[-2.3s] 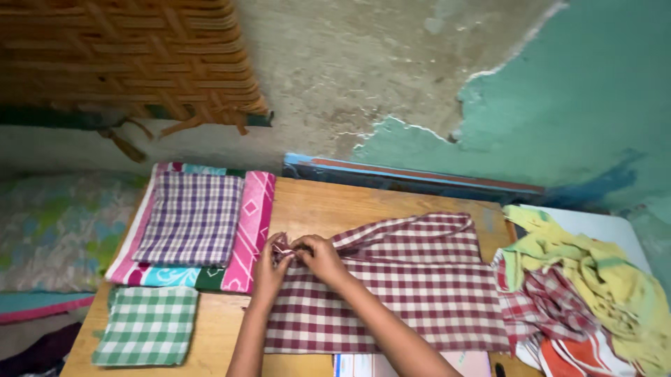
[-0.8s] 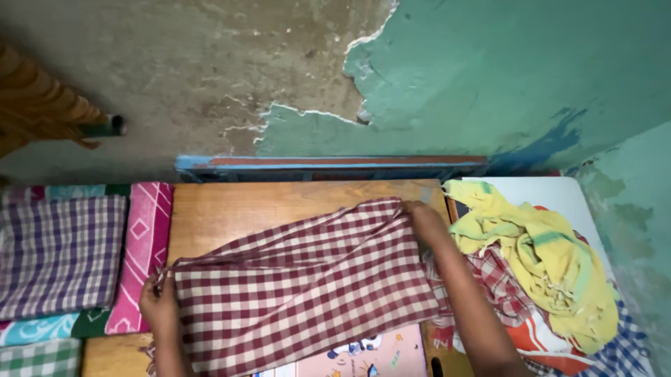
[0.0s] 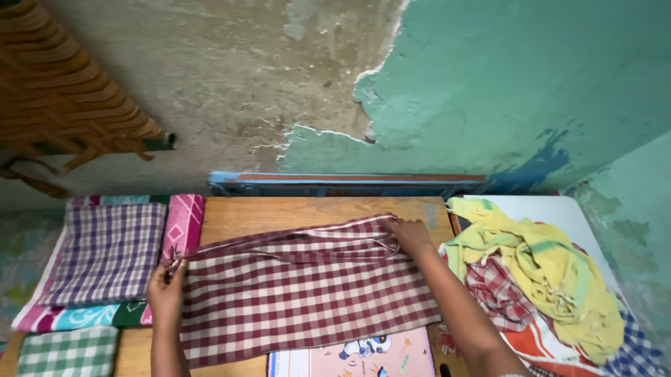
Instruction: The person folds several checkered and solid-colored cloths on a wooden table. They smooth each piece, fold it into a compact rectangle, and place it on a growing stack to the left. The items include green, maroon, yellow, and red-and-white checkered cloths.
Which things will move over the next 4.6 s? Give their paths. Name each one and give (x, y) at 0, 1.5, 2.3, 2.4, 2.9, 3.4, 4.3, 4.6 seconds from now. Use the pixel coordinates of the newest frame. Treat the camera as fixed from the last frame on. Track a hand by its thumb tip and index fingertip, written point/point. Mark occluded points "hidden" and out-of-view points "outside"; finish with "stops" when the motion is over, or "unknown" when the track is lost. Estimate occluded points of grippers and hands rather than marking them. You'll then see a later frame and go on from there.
maroon and cream checkered cloth: (304, 291) (303, 283) (300, 278) (301, 283) (300, 288) (301, 279) (313, 283) (316, 272)
left hand: (184, 264)/(182, 260) (238, 321)/(233, 309) (294, 267)/(282, 247) (299, 261)/(294, 239) (258, 276)/(260, 278) (328, 336)/(332, 316) (254, 286)/(241, 266) (230, 266)/(220, 237)
right hand: (397, 232)/(389, 225) (377, 290)/(374, 281) (321, 258)/(325, 238) (297, 259)/(299, 241) (340, 230)/(339, 216) (311, 235)/(310, 231) (368, 208)/(367, 202) (413, 213)/(410, 210)

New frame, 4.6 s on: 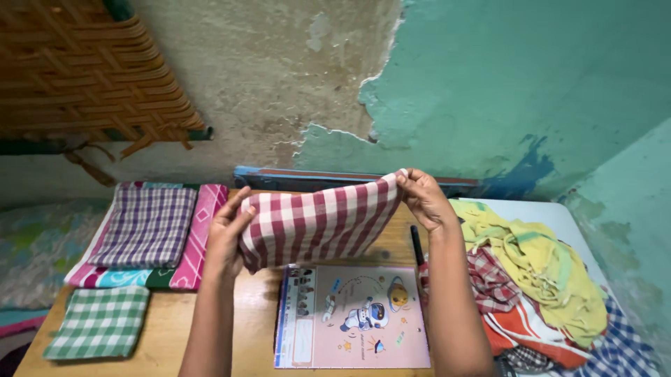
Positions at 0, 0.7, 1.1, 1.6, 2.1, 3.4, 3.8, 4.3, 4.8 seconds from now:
maroon and cream checkered cloth: (320, 223) (319, 219) (317, 250) (322, 255) (320, 252) (319, 258) (322, 258) (323, 186) (318, 249)
left hand: (252, 211)/(245, 191) (267, 263)/(261, 237) (280, 279)/(261, 265) (283, 286)/(281, 266) (311, 287)/(309, 265) (279, 245)/(266, 245) (287, 246)/(281, 249) (269, 192)/(272, 192) (280, 255)/(262, 250)
right hand: (401, 178)/(400, 177) (379, 268)/(384, 265) (367, 276)/(373, 273) (375, 286)/(372, 271) (322, 286)/(326, 264) (371, 239)/(379, 240) (362, 242)/(371, 243) (387, 190)/(392, 183) (368, 252)/(377, 247)

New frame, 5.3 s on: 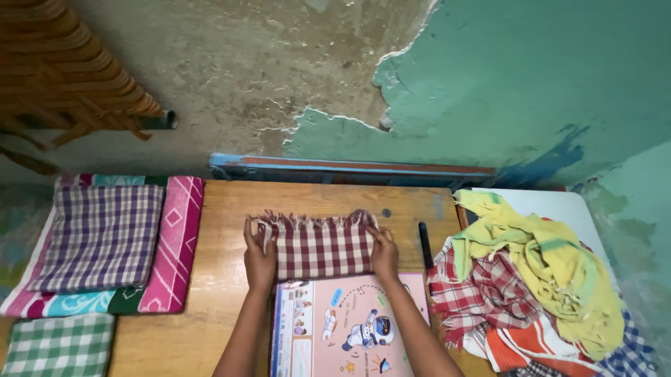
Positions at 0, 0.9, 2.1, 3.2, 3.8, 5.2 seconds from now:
maroon and cream checkered cloth: (320, 247) (317, 245) (318, 247) (359, 235) (355, 233) (167, 307)
left hand: (271, 239)/(246, 216) (321, 246)/(314, 224) (290, 240)/(282, 230) (364, 244)/(360, 224) (360, 249)/(359, 224) (149, 307)/(133, 295)
right hand: (377, 238)/(368, 226) (317, 243)/(315, 221) (323, 249)/(322, 228) (378, 264)/(375, 249) (371, 246)/(375, 225) (198, 302)/(219, 260)

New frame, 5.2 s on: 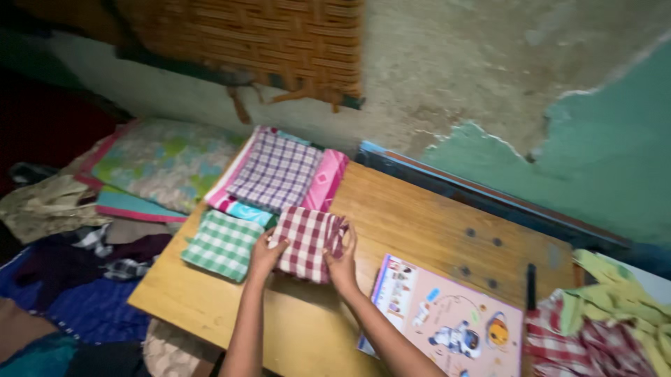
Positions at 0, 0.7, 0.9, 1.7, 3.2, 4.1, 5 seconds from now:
maroon and cream checkered cloth: (308, 243) (235, 238) (237, 238) (230, 224) stops
yellow cloth with green stripes: (619, 312) (619, 312) (619, 312) (619, 312) (458, 235) (440, 228) (472, 247)
left hand: (289, 240)/(279, 227) (210, 237)/(198, 221) (213, 235)/(201, 216) (443, 274)/(450, 262) (376, 238)/(382, 241) (365, 213)/(368, 196) (422, 254)/(415, 261)
right hand: (325, 252)/(350, 227) (244, 253)/(263, 222) (247, 254)/(263, 221) (441, 278)/(448, 266) (437, 288)/(437, 278) (465, 258)/(479, 250) (425, 266)/(424, 266)

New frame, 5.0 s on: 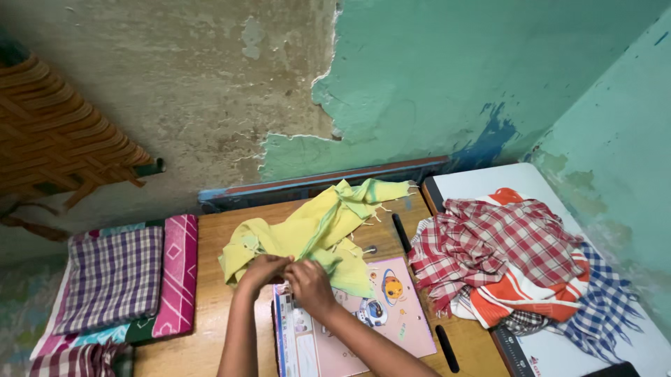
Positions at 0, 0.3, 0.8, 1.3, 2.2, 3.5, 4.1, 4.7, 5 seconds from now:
yellow cloth with green stripes: (309, 232) (310, 239) (299, 245) (279, 250) (280, 229) (273, 187) (306, 224) (309, 238) (295, 227)
left hand: (290, 259)/(290, 268) (274, 266)/(275, 268) (215, 256)/(214, 255) (153, 270)/(138, 259) (130, 278)/(128, 276) (110, 206)/(104, 190) (159, 207)/(171, 201) (158, 249)/(156, 238) (170, 285)/(173, 286)
right hand: (287, 272)/(287, 272) (278, 301)/(281, 289) (283, 321)/(274, 316) (361, 250)/(361, 246) (357, 224)/(359, 228) (423, 143)/(426, 140) (455, 172)/(454, 174) (454, 202)/(458, 200) (431, 253)/(433, 244)

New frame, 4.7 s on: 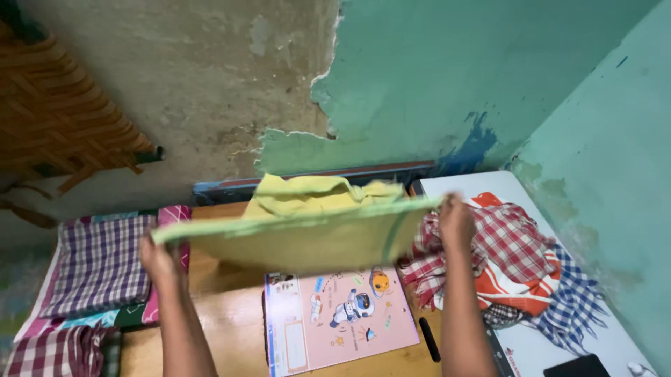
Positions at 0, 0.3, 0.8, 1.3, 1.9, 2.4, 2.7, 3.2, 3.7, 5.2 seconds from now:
yellow cloth with green stripes: (309, 225) (296, 216) (311, 233) (310, 251) (314, 222) (313, 218) (318, 224) (302, 196) (363, 162) (288, 255)
left hand: (156, 236)/(154, 225) (166, 272)/(169, 273) (239, 256)/(242, 248) (197, 317)/(192, 308) (321, 266)/(326, 240) (324, 241)/(322, 234) (301, 219)/(299, 212) (228, 110)/(230, 104) (284, 40)/(285, 33) (252, 193)/(252, 193)
right hand: (445, 202)/(448, 200) (422, 250)/(424, 242) (392, 244)/(394, 243) (423, 279)/(425, 271) (334, 264)/(332, 253) (342, 276)/(334, 269) (328, 318)/(335, 310) (372, 212)/(371, 213) (501, 89)/(495, 63) (340, 247)/(339, 239)

